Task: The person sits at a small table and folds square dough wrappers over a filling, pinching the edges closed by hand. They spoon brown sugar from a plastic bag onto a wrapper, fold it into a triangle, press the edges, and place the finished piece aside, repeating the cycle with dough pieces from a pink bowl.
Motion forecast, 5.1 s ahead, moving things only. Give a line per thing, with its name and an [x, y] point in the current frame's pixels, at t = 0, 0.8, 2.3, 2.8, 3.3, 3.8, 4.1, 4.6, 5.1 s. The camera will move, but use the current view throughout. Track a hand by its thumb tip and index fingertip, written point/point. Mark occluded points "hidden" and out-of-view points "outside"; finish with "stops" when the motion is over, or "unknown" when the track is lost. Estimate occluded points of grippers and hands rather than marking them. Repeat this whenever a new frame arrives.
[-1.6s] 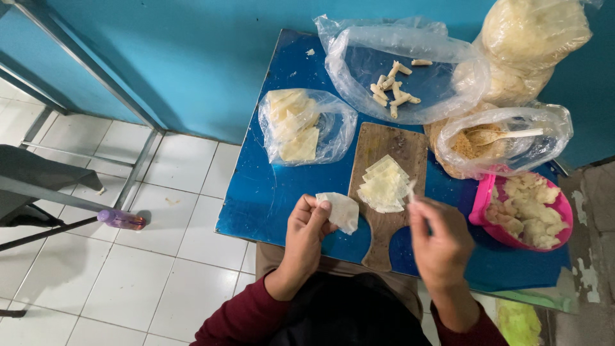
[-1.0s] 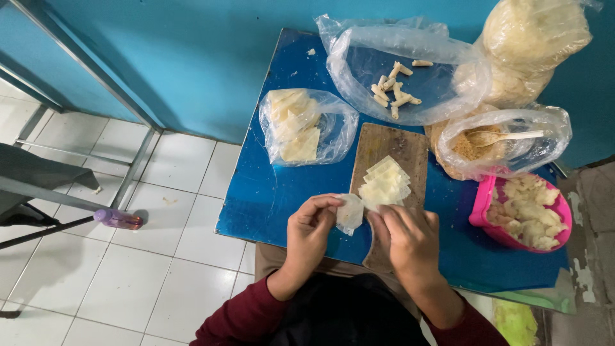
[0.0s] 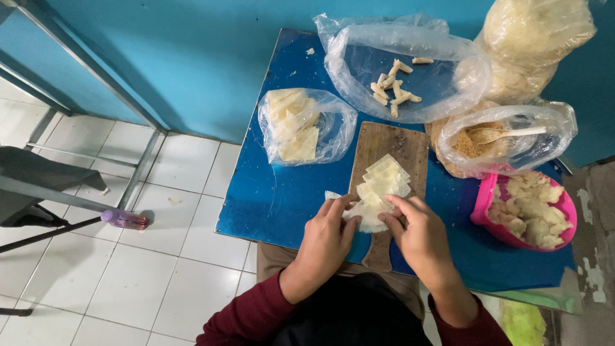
thin pale dough wrapper: [371, 215] [379, 214] [374, 222] [376, 221] [376, 221] [384, 215] [381, 216] [381, 217] [386, 224]
left hand: [358, 218]/[354, 197] [366, 211]/[367, 192] [356, 214]/[354, 202] [363, 212]/[361, 202] [364, 212]/[362, 199] [370, 217]/[363, 206] [365, 217]/[360, 211] [357, 207]/[359, 197] [367, 222]/[360, 201]
right hand: [380, 217]/[387, 197] [384, 210]/[393, 208] [377, 234]/[392, 231] [381, 233]/[394, 228] [385, 229]/[394, 226] [396, 216]/[406, 211] [390, 218]/[404, 213] [401, 222]/[404, 212] [412, 220]/[419, 212]

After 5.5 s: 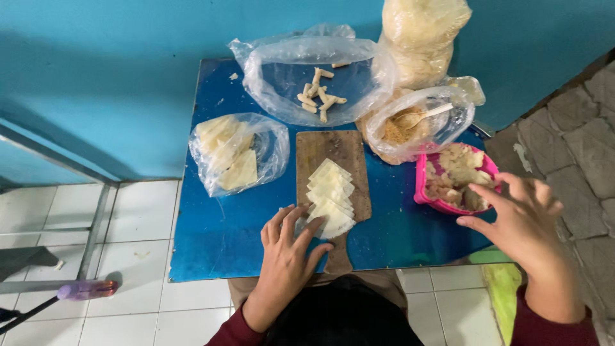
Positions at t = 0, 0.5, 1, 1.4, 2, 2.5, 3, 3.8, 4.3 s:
left hand: [331, 246]/[321, 218] [337, 264]/[321, 225] [339, 265]/[323, 228] [338, 266]/[323, 228] [333, 261]/[321, 229] [310, 243]/[301, 222] [316, 241]/[308, 219] [327, 221]/[318, 189] [328, 221]/[318, 188]
right hand: [461, 223]/[476, 189] [459, 229]/[478, 209] [462, 224]/[469, 210] [459, 223]/[467, 210] [451, 227]/[465, 198] [481, 225]/[479, 203] [478, 243]/[480, 220] [375, 220]/[346, 207] [393, 208]/[347, 206]

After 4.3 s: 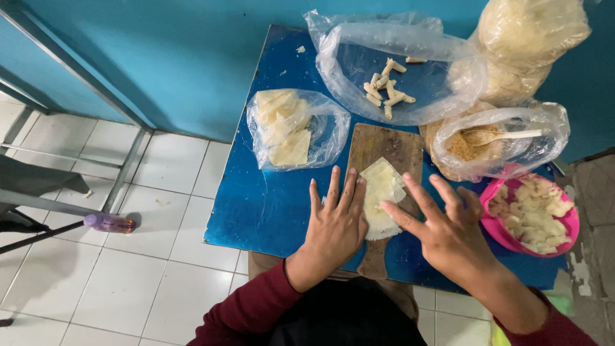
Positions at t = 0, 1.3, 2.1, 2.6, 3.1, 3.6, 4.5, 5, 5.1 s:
right hand: [433, 219]/[386, 205] [412, 175]/[381, 158] [410, 177]/[372, 162] [412, 184]/[379, 166] [424, 186]/[386, 170] [422, 159]/[388, 141] [422, 200]/[387, 177] [418, 186]/[391, 166] [410, 193]/[394, 170]

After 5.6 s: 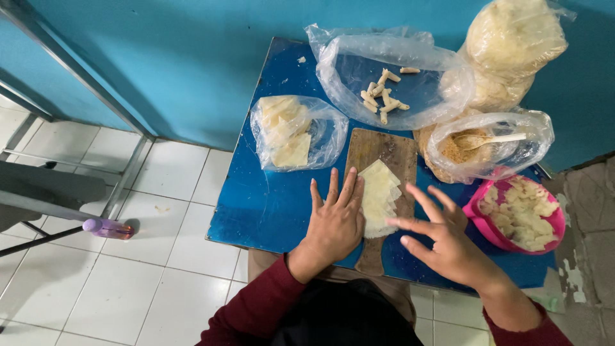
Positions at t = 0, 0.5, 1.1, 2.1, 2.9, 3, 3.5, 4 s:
right hand: [403, 242]/[389, 223] [417, 237]/[382, 217] [403, 231]/[368, 214] [422, 222]/[381, 201] [406, 223]/[369, 208] [403, 214]/[366, 197] [413, 245]/[377, 221] [399, 233]/[395, 206]

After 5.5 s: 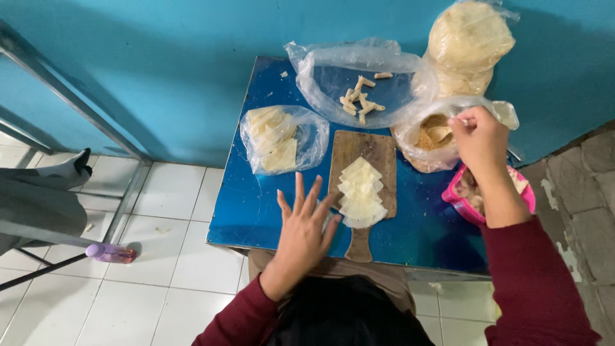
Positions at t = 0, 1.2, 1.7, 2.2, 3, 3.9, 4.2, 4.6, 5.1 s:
white plastic spoon: [450, 129] [458, 133] [453, 153] [389, 190] [385, 193] [441, 145] stops
thin pale dough wrapper: [362, 210] [362, 210] [362, 210] [362, 210] [366, 200] [366, 197] [368, 193] [368, 191] [370, 196]
left hand: [338, 218]/[334, 193] [303, 202]/[308, 188] [342, 206]/[335, 200] [348, 206]/[337, 199] [349, 201]/[347, 191] [359, 203]/[359, 183] [365, 206]/[366, 183] [374, 207]/[370, 185] [366, 207]/[368, 191]
right hand: [450, 118]/[459, 117] [473, 121]/[467, 121] [483, 148]/[477, 149] [409, 184]/[401, 184] [404, 196]/[398, 192] [443, 157]/[484, 130] [377, 201]/[386, 189] [379, 205]/[383, 198] [380, 205]/[377, 198]

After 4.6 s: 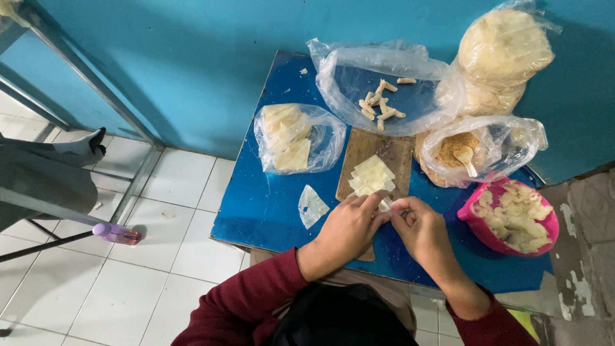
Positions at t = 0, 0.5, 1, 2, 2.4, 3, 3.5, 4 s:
thin pale dough wrapper: [384, 205] [385, 210] [382, 209] [370, 225] [372, 229] [372, 230] [370, 221] [372, 212]
left hand: [386, 217]/[385, 195] [378, 217]/[381, 201] [376, 227]/[374, 218] [363, 230]/[366, 222] [367, 240]/[364, 229] [362, 238]/[364, 228] [361, 231]/[363, 222] [359, 231]/[363, 219]
right hand: [391, 215]/[396, 208] [392, 216]/[389, 208] [394, 224]/[384, 213] [381, 232]/[382, 227] [376, 234]/[380, 227] [380, 234]/[378, 227] [377, 227]/[379, 221] [380, 218]/[375, 217]

